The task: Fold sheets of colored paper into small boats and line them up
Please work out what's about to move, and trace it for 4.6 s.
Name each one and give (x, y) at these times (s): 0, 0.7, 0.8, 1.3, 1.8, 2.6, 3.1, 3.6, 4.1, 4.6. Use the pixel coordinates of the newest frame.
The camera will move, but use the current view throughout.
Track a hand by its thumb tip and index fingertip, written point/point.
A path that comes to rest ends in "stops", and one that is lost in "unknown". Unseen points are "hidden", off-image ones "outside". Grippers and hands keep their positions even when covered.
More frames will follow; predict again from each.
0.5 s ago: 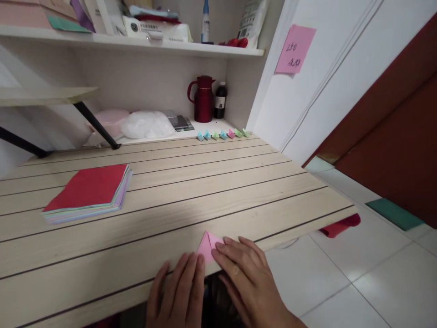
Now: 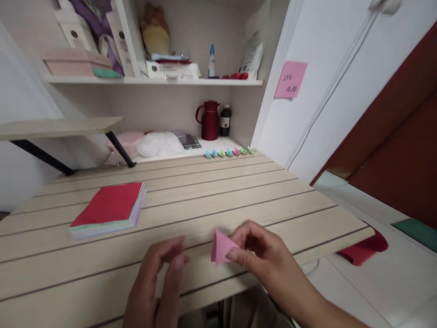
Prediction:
pink origami paper: (223, 248) (192, 189) (191, 189) (192, 187) (199, 193) (195, 195) (201, 222) (206, 240) (208, 251) (200, 248)
right hand: (227, 250)/(230, 246) (193, 193)/(196, 190) (191, 193)/(196, 191) (191, 186)/(196, 189) (200, 176)/(201, 184) (191, 196)/(197, 190) (203, 221)/(204, 214) (214, 236)/(210, 234) (210, 242)/(213, 220) (207, 258)/(207, 251)

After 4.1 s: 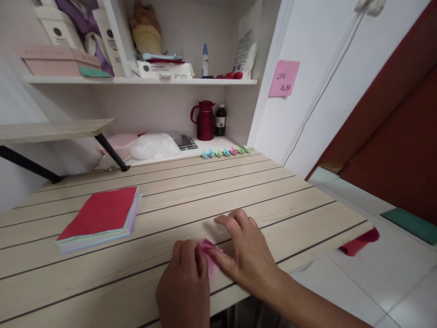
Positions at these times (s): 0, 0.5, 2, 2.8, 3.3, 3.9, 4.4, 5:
pink origami paper: (210, 256) (202, 254) (222, 275) (207, 259) (205, 258) (216, 272) (221, 288) (218, 289)
left hand: (197, 250)/(200, 255) (200, 253)/(201, 255) (207, 284)/(221, 268) (204, 270)/(209, 259) (199, 280)/(211, 269) (206, 304)/(215, 280) (207, 299)/(215, 290) (205, 286)/(202, 286)
right hand: (212, 246)/(214, 223) (210, 264)/(209, 256) (242, 280)/(225, 265) (220, 257)/(216, 262) (217, 256)/(214, 263) (238, 280)/(217, 267) (233, 296)/(228, 287) (221, 270)/(226, 276)

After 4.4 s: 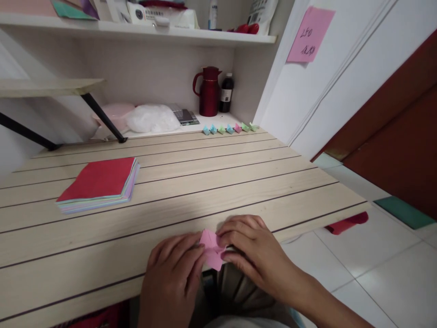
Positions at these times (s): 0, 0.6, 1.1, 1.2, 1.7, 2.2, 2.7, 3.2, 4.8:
pink origami paper: (212, 250) (209, 250) (208, 245) (208, 245) (205, 241) (208, 244) (206, 242) (209, 243) (222, 256)
left hand: (199, 257)/(207, 251) (198, 248)/(194, 248) (195, 249)/(194, 247) (195, 249)/(197, 241) (195, 247)/(192, 233) (190, 250)/(199, 233) (193, 244)/(195, 245) (179, 259)/(202, 231) (214, 247)/(211, 256)
right hand: (223, 256)/(219, 249) (213, 236)/(219, 240) (217, 235)/(217, 238) (216, 235)/(216, 238) (216, 233)/(215, 237) (213, 228)/(217, 235) (210, 227)/(217, 234) (209, 228)/(217, 232) (218, 249)/(221, 256)

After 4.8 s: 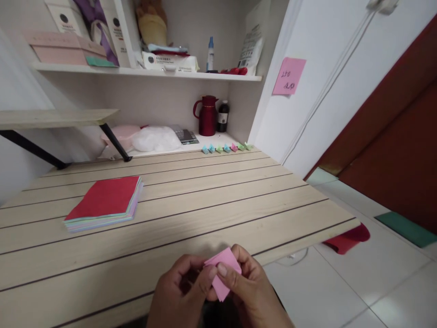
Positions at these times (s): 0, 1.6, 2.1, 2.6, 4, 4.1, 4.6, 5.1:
pink origami paper: (223, 272) (215, 269) (218, 273) (214, 265) (216, 263) (217, 260) (219, 272) (202, 213)
right hand: (219, 265)/(222, 273) (228, 279)/(216, 260) (230, 280)/(218, 261) (226, 264)/(222, 266) (224, 265)/(212, 255) (226, 269)/(214, 255) (234, 281)/(219, 271) (202, 213)/(207, 217)

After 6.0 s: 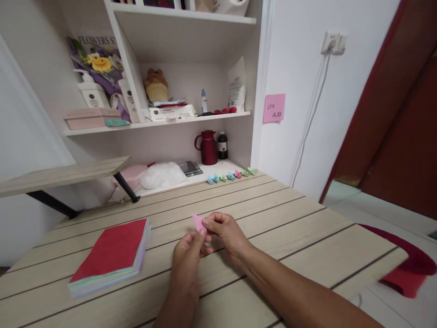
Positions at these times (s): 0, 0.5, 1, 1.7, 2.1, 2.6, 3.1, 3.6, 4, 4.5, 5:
pink origami paper: (199, 224) (202, 218) (201, 232) (195, 228) (198, 228) (206, 228) (203, 232) (207, 229) (204, 230) (206, 235) (197, 228)
left hand: (208, 228)/(208, 234) (206, 226)/(207, 240) (191, 222)/(213, 244) (191, 222)/(204, 236) (187, 223)/(200, 250) (198, 223)/(213, 247) (196, 222)/(216, 233) (204, 225)/(217, 235) (201, 226)/(205, 235) (201, 224)/(207, 232) (194, 223)/(194, 231)
right hand: (201, 220)/(207, 228) (205, 216)/(207, 221) (203, 224)/(203, 225) (197, 238)/(191, 212) (197, 232)/(187, 221) (202, 236)/(194, 215) (210, 233)/(205, 231) (215, 227)/(204, 228) (211, 228)/(196, 229) (214, 231)/(205, 231) (211, 211)/(205, 212)

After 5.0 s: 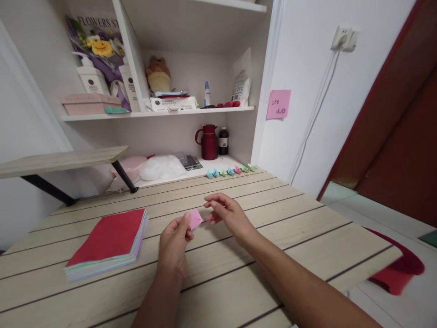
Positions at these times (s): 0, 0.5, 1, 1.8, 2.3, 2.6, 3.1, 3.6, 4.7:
pink origami paper: (195, 219) (197, 218) (199, 215) (198, 211) (197, 211) (202, 210) (210, 220) (202, 218) (203, 214)
left hand: (192, 213)/(192, 221) (193, 212)/(192, 219) (192, 211)/(192, 217) (200, 215)/(201, 217) (198, 214)/(198, 222) (203, 213)/(202, 224) (208, 216)/(207, 216) (201, 214)/(201, 217) (199, 217)/(200, 217)
right hand: (210, 202)/(204, 203) (197, 227)/(200, 225) (200, 215)/(208, 222) (200, 214)/(208, 225) (202, 211)/(204, 215) (204, 208)/(209, 217) (202, 222)/(207, 229) (201, 215)/(207, 220) (203, 215)/(203, 207)

